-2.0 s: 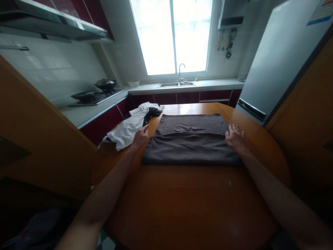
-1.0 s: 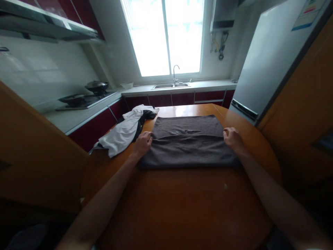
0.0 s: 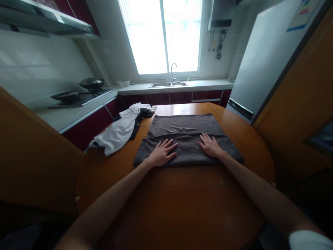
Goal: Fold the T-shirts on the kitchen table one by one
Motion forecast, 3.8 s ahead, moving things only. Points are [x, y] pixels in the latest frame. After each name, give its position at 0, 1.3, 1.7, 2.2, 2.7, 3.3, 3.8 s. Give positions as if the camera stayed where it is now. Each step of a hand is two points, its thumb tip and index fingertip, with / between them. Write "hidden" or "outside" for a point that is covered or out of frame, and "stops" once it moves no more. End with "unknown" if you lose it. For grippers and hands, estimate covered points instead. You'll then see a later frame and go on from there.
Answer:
dark gray T-shirt: [186, 138] [186, 138] [186, 138] [187, 153] [187, 162] stops
left hand: [176, 154]/[177, 144] [134, 168]/[142, 163] [135, 165]/[142, 163] [115, 183]/[119, 181] [111, 149]/[115, 147] [139, 140]/[140, 142] [153, 137]/[154, 132]
right hand: [198, 142]/[198, 135] [242, 162]/[236, 157] [242, 160]/[237, 158] [263, 168]/[262, 166] [253, 131]/[250, 131] [223, 131]/[222, 133] [210, 131]/[209, 126]

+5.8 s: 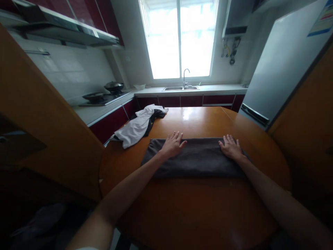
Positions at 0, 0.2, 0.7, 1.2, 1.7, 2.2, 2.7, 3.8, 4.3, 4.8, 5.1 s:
dark gray T-shirt: [197, 158] [193, 157] [194, 157] [196, 157] [197, 157] [196, 157] [198, 161] [196, 162] [204, 154] [212, 160] [209, 154]
left hand: [186, 141]/[182, 133] [166, 140]/[162, 135] [158, 139]/[157, 136] [171, 148]/[170, 139] [180, 156]/[180, 147] [181, 158]/[183, 149] [180, 156]/[182, 148] [156, 144]/[151, 136] [176, 131]/[170, 120] [189, 135]/[189, 130] [194, 137]/[197, 134]
right hand: [220, 140]/[225, 135] [220, 141]/[225, 136] [224, 139]/[229, 135] [219, 140]/[221, 134] [210, 148]/[210, 140] [204, 145]/[202, 137] [185, 148]/[188, 140] [185, 148]/[188, 140] [173, 141]/[170, 142] [194, 141]/[195, 143] [208, 136]/[209, 139]

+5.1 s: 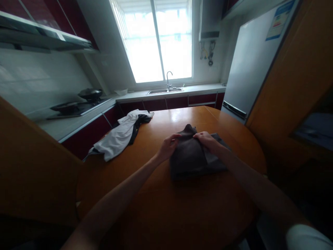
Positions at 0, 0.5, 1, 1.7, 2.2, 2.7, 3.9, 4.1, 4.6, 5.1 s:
dark gray T-shirt: [195, 154] [209, 153] [214, 152] [215, 154] [211, 152] [207, 154] [206, 153] [208, 153] [206, 155] [210, 153]
left hand: [179, 140]/[182, 136] [202, 152]/[206, 144] [210, 154]/[214, 146] [212, 155]/[215, 147] unknown
right hand: [193, 137]/[194, 140] [215, 134]/[215, 137] unknown

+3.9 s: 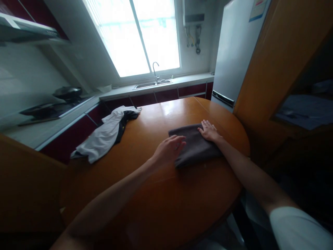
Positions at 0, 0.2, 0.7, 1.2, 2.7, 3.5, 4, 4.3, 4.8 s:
dark gray T-shirt: [195, 144] [195, 145] [194, 147] [197, 145] [216, 119] [214, 114] stops
left hand: [186, 154]/[188, 146] [190, 152]/[191, 141] [183, 136]/[180, 129] [186, 136]/[187, 129] [174, 131]/[175, 131] [175, 133]/[176, 131] [175, 134]/[177, 132] stops
right hand: [198, 129]/[201, 122] [198, 128]/[201, 122] [198, 128]/[201, 122] [210, 118]/[210, 117] [222, 108]/[221, 111] [219, 103]/[221, 101] [212, 109]/[217, 106] [212, 110]/[217, 108] [204, 108]/[206, 106]

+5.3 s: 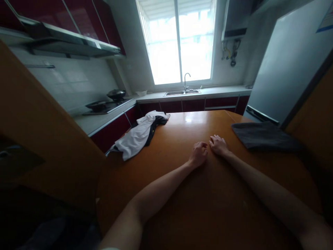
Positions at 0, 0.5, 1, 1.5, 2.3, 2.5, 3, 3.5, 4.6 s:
white T-shirt: [137, 135] [137, 135] [137, 135] [139, 134] [166, 124] [182, 133] [188, 134] [194, 133] [190, 133]
left hand: [205, 151]/[208, 147] [204, 151]/[207, 146] [165, 131]/[166, 128] [126, 138]/[124, 137] [191, 113]/[193, 112] [202, 128]/[204, 124] [177, 141]/[176, 138] [186, 146]/[191, 141] [163, 137]/[164, 133]
right hand: [210, 141]/[211, 138] [210, 142]/[211, 138] [210, 143]/[211, 139] [211, 143]/[211, 139] [220, 134]/[218, 132] [231, 131]/[229, 128] [201, 145]/[200, 145] [215, 136]/[213, 134] [211, 145]/[207, 145]

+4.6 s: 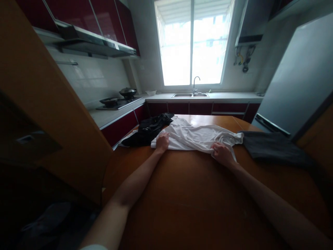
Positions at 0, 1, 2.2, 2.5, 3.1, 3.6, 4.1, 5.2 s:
white T-shirt: [195, 137] [200, 153] [188, 135] [193, 130] [191, 140] [191, 140] [197, 159] [198, 169]
left hand: [168, 138]/[170, 134] [179, 156]/[177, 154] [157, 134]/[152, 128] unknown

